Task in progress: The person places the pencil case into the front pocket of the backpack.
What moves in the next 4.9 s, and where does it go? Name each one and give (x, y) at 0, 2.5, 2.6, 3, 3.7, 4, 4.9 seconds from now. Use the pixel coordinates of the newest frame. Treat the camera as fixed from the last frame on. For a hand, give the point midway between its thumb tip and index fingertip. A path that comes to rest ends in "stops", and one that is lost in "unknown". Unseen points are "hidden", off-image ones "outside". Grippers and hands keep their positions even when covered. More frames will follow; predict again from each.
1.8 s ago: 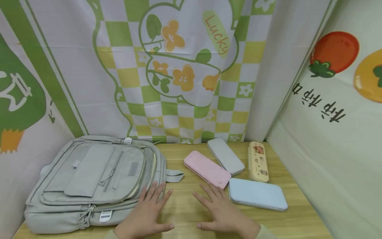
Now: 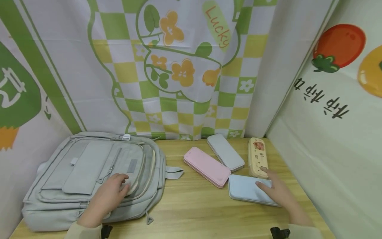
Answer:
light blue pencil case: (255, 191) (248, 201) (248, 201) (248, 201) (246, 206) (247, 203) (252, 203)
left hand: (133, 181) (135, 188) (135, 188) (135, 188) (136, 188) (136, 188) (122, 177)
right hand: (259, 175) (271, 196) (269, 194) (266, 190) (263, 193) (265, 193) (279, 197)

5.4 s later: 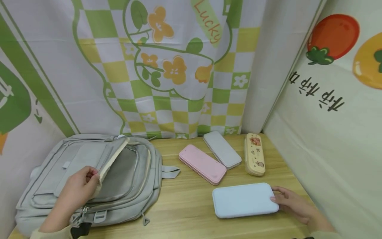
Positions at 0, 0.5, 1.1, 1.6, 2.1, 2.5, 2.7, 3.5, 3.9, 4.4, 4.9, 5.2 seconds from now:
light blue pencil case: (235, 195) (218, 188) (199, 180) (168, 177) (145, 178) (133, 178) (127, 179) (117, 180) (110, 181) (106, 180) stops
left hand: (103, 173) (101, 173) (91, 169) (81, 169) (82, 168) (82, 169) (83, 170) (85, 171) (89, 171) stops

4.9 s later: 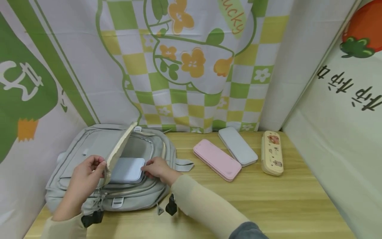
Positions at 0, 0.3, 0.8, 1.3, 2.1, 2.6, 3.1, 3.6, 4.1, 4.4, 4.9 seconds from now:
left hand: (110, 162) (110, 162) (110, 163) (110, 163) (110, 163) (112, 164) (114, 164) stops
right hand: (146, 168) (145, 169) (146, 168) (152, 165) (198, 155) (222, 152) (234, 158) (235, 162) (232, 168) stops

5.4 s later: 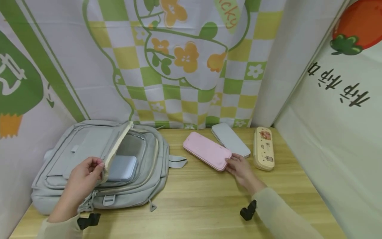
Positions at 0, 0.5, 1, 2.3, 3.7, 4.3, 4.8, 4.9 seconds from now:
pink pencil case: (207, 151) (208, 152) (206, 150) (157, 146) (132, 146) (127, 146) (126, 146) (124, 147)
left hand: (108, 163) (109, 163) (104, 161) (94, 161) (98, 161) stops
right hand: (231, 156) (230, 157) (228, 153) (183, 143) (158, 143) (149, 146) (144, 149) (142, 149)

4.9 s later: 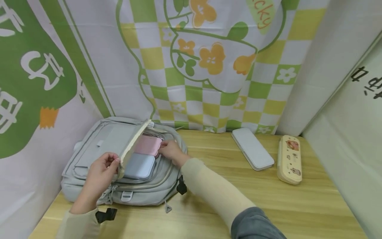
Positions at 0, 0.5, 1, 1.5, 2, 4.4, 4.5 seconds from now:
left hand: (123, 158) (125, 157) (125, 159) (125, 160) (127, 161) (132, 162) (132, 162)
right hand: (161, 148) (162, 148) (188, 147) (211, 145) (238, 145) unknown

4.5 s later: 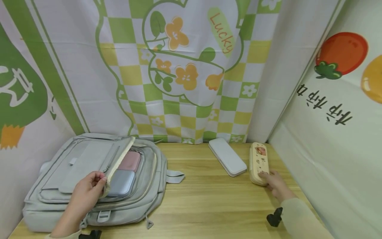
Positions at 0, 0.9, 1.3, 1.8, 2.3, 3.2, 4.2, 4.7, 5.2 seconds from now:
yellow cartoon pencil case: hidden (260, 160) (258, 159) (258, 156) (242, 151) (206, 152) (158, 167) (146, 173) (138, 174)
left hand: (111, 176) (110, 177) (109, 177) (110, 177) (110, 177) (109, 177) (101, 173) (98, 171) (96, 170)

